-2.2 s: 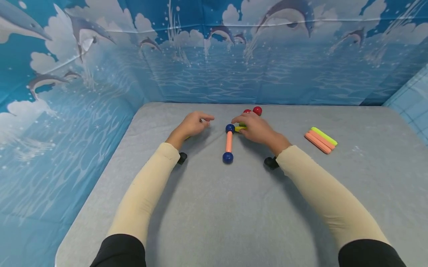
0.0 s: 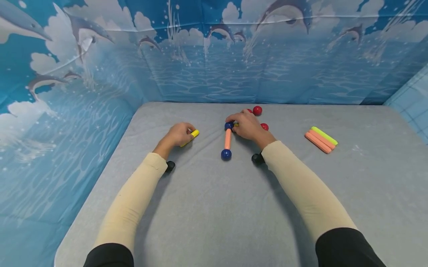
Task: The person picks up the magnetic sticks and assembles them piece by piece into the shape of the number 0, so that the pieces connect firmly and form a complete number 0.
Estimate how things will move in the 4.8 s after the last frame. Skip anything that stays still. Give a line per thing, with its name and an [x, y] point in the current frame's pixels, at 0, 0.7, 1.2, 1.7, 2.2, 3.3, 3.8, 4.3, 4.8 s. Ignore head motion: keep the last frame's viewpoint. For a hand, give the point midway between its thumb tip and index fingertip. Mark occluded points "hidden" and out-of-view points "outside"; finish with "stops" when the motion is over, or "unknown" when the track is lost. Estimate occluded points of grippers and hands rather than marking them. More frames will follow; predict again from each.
yellow magnetic stick: [190, 138] [213, 169] [219, 173] [221, 172] stops
left hand: [201, 134] [224, 160] [228, 163] [230, 162] [231, 163] [222, 152] [232, 153] stops
right hand: [235, 126] [235, 125] [236, 125] [235, 125] [235, 126] [269, 132] [262, 123] [255, 119] [252, 120]

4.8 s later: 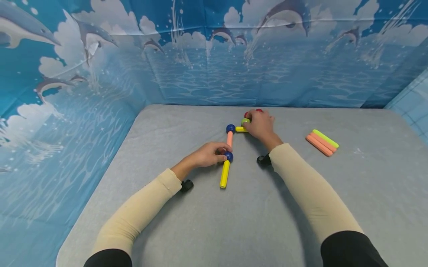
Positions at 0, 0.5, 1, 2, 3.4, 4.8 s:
green magnetic ball: [246, 122] [251, 124] [257, 151] [247, 186] [227, 195] [230, 195]
right hand: [253, 121] [257, 123] [261, 151] [252, 188] [234, 198] [236, 197]

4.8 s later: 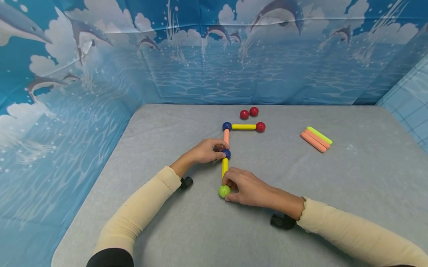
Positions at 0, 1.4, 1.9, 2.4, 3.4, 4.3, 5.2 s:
orange magnetic stick: [314, 142] [314, 142] [314, 142] [314, 142] [310, 145] [289, 151] [253, 181]
left hand: [234, 152] [226, 158] [228, 186] stops
right hand: [231, 194] [255, 164] [309, 139] [316, 136] [314, 142] [294, 152] [257, 182]

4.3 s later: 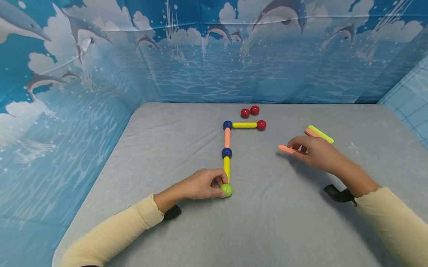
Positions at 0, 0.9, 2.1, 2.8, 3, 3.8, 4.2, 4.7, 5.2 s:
orange magnetic stick: [292, 152] [258, 183] [249, 189] stops
red magnetic ball: [245, 113] [245, 113] [245, 113] [245, 113] [245, 113] [245, 113] [243, 117] [241, 115] [252, 122]
right hand: [297, 153] [260, 184] [251, 190] [263, 135] [261, 123] [252, 112] [248, 115] [247, 114] [257, 124]

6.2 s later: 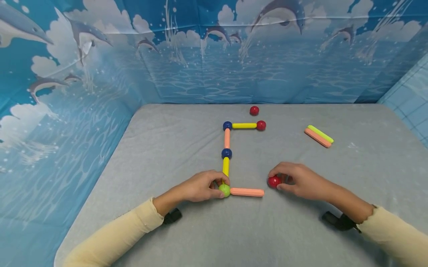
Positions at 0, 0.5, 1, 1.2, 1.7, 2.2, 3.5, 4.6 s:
red magnetic ball: [274, 182] [274, 185] [271, 191] [269, 192] stops
left hand: [233, 192] [234, 192] [233, 192] [233, 193] [233, 193] [234, 192] [236, 154] [236, 154]
right hand: [279, 183] [279, 188] [275, 193] [273, 194] [273, 195] [272, 195] [274, 196] [312, 146]

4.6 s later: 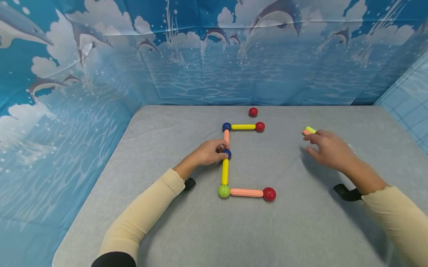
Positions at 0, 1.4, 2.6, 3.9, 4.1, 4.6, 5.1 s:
orange magnetic stick: [315, 139] [312, 144] [266, 163] [264, 172] stops
left hand: [235, 154] [235, 154] [235, 154] [235, 154] [235, 154] [234, 152] [234, 131]
right hand: [310, 146] [317, 139] [272, 154] [268, 164] stops

